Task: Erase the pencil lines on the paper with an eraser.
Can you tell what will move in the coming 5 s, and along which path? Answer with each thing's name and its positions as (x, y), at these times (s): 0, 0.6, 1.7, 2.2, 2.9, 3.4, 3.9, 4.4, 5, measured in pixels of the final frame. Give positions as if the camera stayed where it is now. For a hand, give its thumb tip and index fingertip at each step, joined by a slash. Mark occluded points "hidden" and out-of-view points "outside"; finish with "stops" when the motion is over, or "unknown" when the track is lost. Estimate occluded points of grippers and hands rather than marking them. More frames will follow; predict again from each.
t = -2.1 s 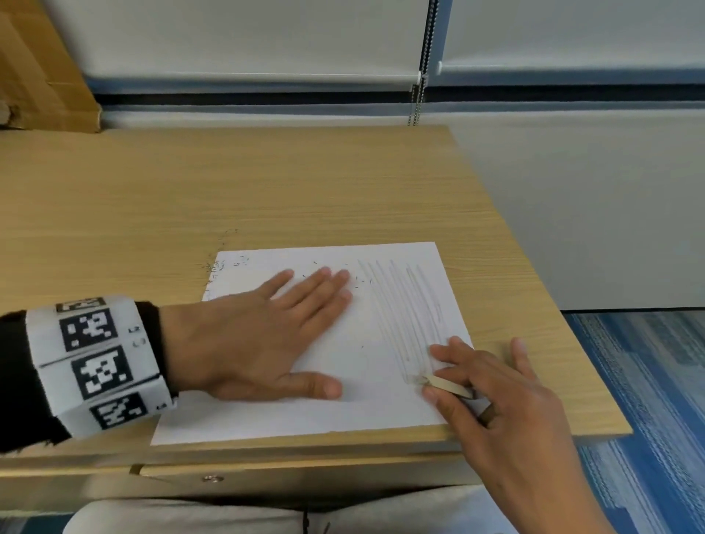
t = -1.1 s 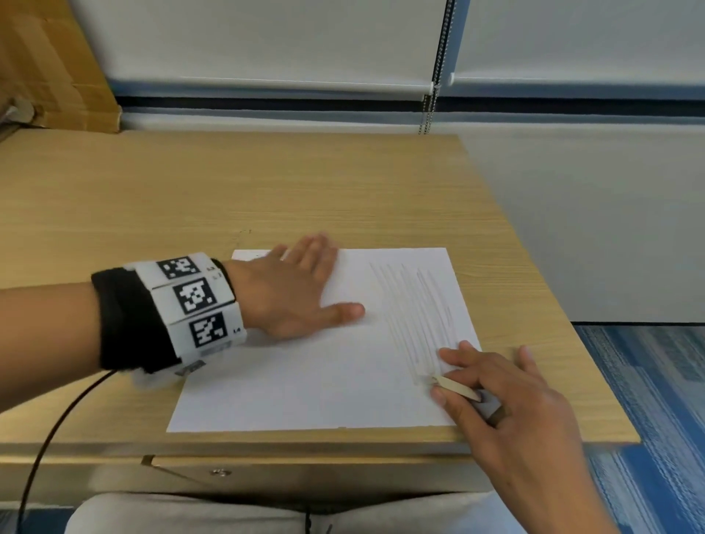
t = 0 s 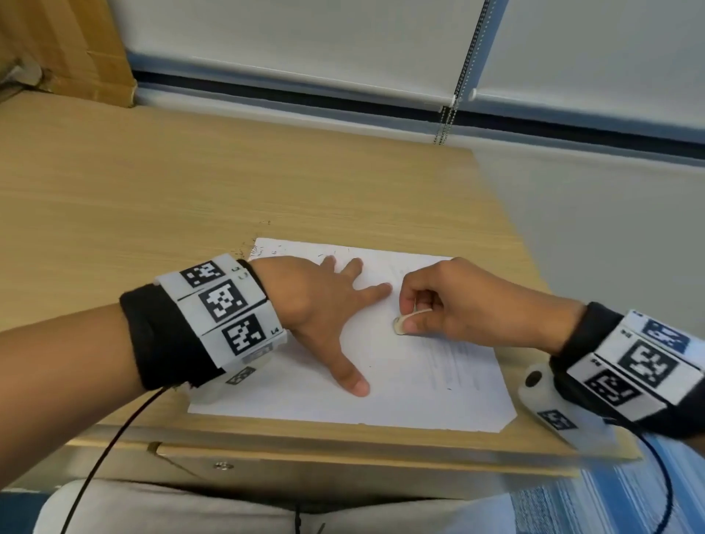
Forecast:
small white eraser: (408, 320) (402, 380) (394, 256) (397, 277) (407, 285) (408, 294) (406, 298) (421, 350) (439, 386)
left hand: (359, 393)/(390, 282) (359, 395)/(389, 282) (381, 360)/(376, 256) (378, 362)/(378, 257) (378, 361)/(388, 260) stops
right hand: (394, 325)/(406, 319) (396, 387)/(415, 382) (389, 258)/(393, 249) (393, 276)/(401, 272) (402, 288)/(411, 282) (400, 294)/(410, 289) (400, 302)/(410, 296) (413, 346)/(423, 341) (433, 386)/(445, 378)

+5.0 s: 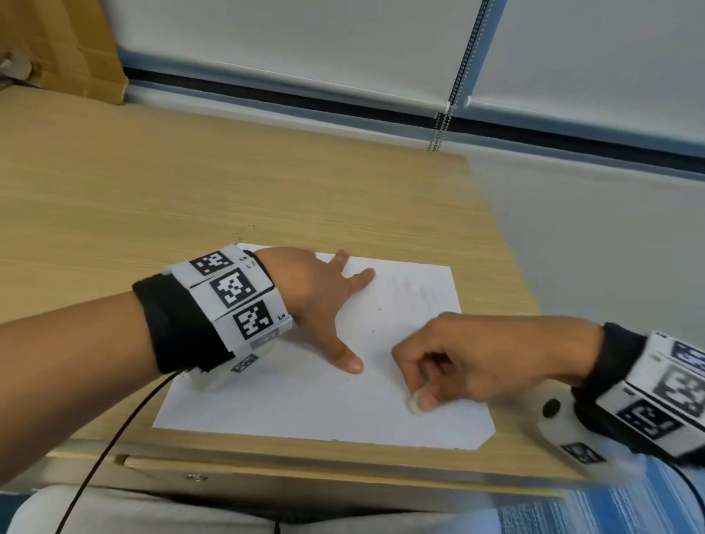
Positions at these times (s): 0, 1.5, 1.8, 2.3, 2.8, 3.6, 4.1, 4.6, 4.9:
small white eraser: (415, 403) (407, 316) (399, 307) (394, 300) (406, 336) (423, 361) (410, 291) (409, 283) (409, 278)
right hand: (409, 403)/(421, 394) (402, 320)/(413, 312) (395, 308)/(404, 301) (388, 304)/(400, 298) (399, 341)/(412, 331) (416, 365)/(427, 357) (404, 293)/(415, 287) (404, 286)/(416, 282) (404, 278)/(413, 273)

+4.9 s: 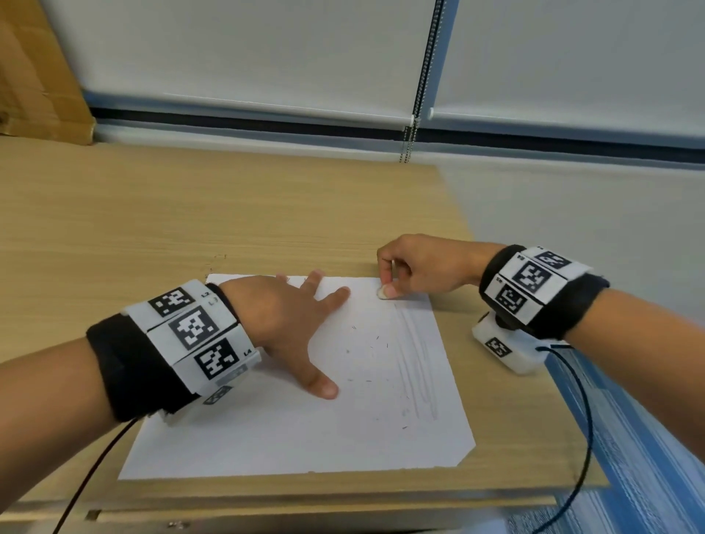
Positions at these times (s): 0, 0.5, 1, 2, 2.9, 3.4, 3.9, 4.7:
small white eraser: (383, 293) (391, 322) (390, 313) (402, 366) (404, 383) (395, 380) (455, 400) (458, 457)
left hand: (331, 397)/(346, 287) (331, 395)/(372, 282) (333, 391)/(370, 281) (326, 393)/(367, 280) (324, 391)/(368, 281) (324, 387)/(368, 280) (331, 393)/(357, 285) outside/(431, 424)
right hand: (378, 293)/(387, 287) (385, 324)/(396, 316) (385, 315)/(398, 309) (398, 367)/(414, 361) (396, 387)/(410, 380) (386, 387)/(398, 378) (435, 408)/(450, 412) (446, 467)/(438, 452)

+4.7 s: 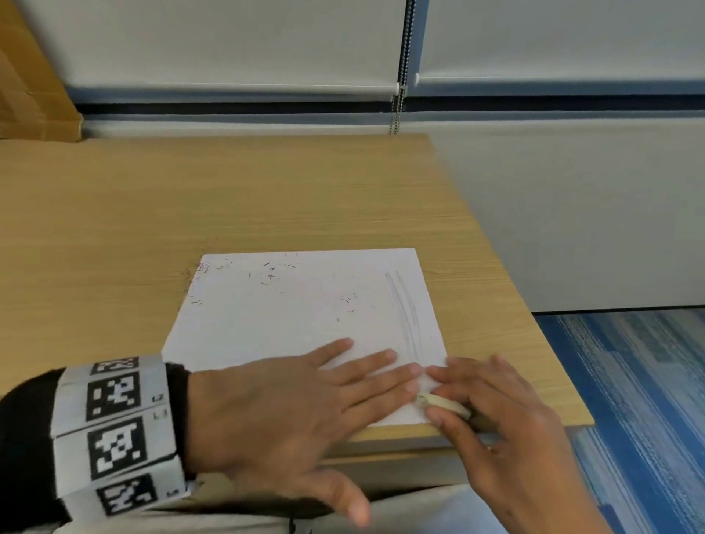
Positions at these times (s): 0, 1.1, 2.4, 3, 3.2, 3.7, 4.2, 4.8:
small white eraser: (444, 405) (443, 404) (373, 319) (379, 293) (385, 311) (389, 285) (387, 257) (394, 301)
left hand: (369, 512)/(417, 376) (355, 314)/(335, 261) (341, 400)/(356, 284) (343, 401)/(358, 288) (340, 401)/(358, 287) (339, 402)/(358, 284) (336, 406)/(360, 281) (334, 405)/(362, 280)
right hand: (432, 413)/(426, 402) (428, 414)/(428, 409) (360, 325)/(386, 319) (374, 298)/(392, 293) (376, 315)/(394, 311) (380, 294)/(397, 291) (379, 263)/(401, 265) (390, 305)/(419, 300)

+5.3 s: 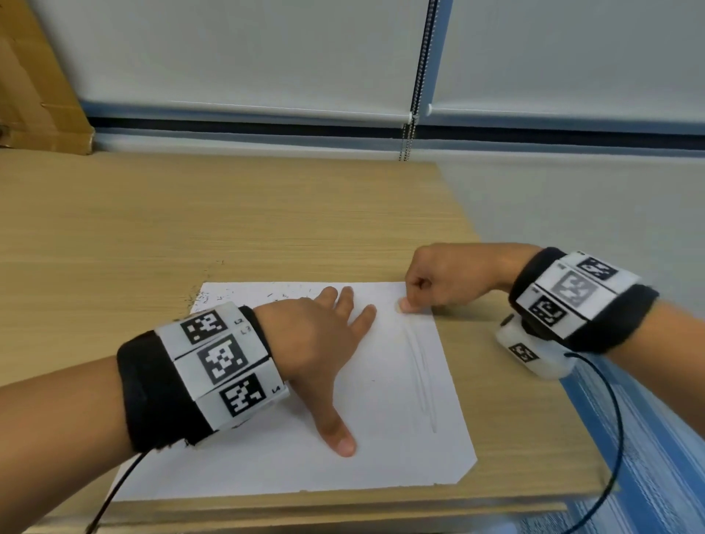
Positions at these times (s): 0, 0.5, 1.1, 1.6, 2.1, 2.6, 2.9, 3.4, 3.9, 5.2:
small white eraser: (403, 305) (408, 334) (412, 300) (391, 293) (404, 307) (404, 334) (406, 336) (405, 354) (416, 335) (412, 370)
left hand: (340, 449)/(375, 302) (342, 449)/(382, 303) (359, 434)/(381, 305) (375, 388)/(378, 285) (378, 386)/(377, 284) (376, 386)/(377, 283) (376, 386)/(375, 283) (376, 388)/(377, 284) (374, 388)/(377, 283) (368, 408)/(415, 306)
right hand: (395, 307)/(432, 309) (405, 328)/(442, 324) (407, 299)/(440, 298) (385, 295)/(417, 300) (398, 308)/(432, 313) (399, 331)/(433, 334) (401, 332)/(436, 334) (400, 347)/(435, 350) (410, 331)/(445, 333) (411, 370)/(450, 371)

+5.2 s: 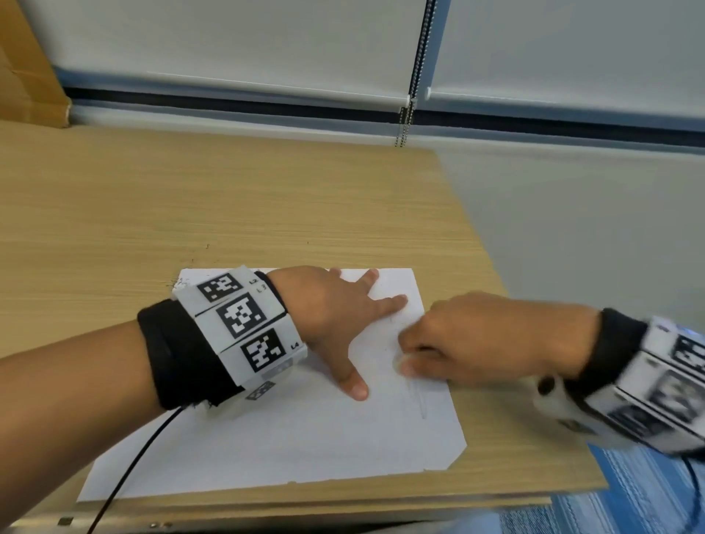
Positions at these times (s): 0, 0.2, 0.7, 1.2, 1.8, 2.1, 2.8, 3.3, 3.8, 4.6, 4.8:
small white eraser: (402, 362) (408, 335) (416, 368) (432, 365) (410, 310) (411, 341) (413, 414) (398, 341) (432, 419) (392, 334) (397, 392)
left hand: (356, 400)/(406, 296) (357, 398)/(410, 296) (355, 399)/(409, 297) (361, 404)/(406, 295) (387, 429)/(392, 287) (388, 429)/(390, 285) (391, 428)/(388, 285) (390, 428)/(389, 286) (390, 434)/(387, 284) (387, 434)/(390, 289) (389, 433)/(382, 284)
right hand: (400, 362)/(440, 364) (402, 341)/(434, 343) (416, 369)/(449, 369) (427, 366)/(467, 364) (404, 313)/(433, 315) (407, 339)/(437, 339) (404, 416)/(432, 409) (392, 342)/(418, 339) (421, 424)/(449, 414) (386, 337)/(412, 335) (391, 396)/(421, 389)

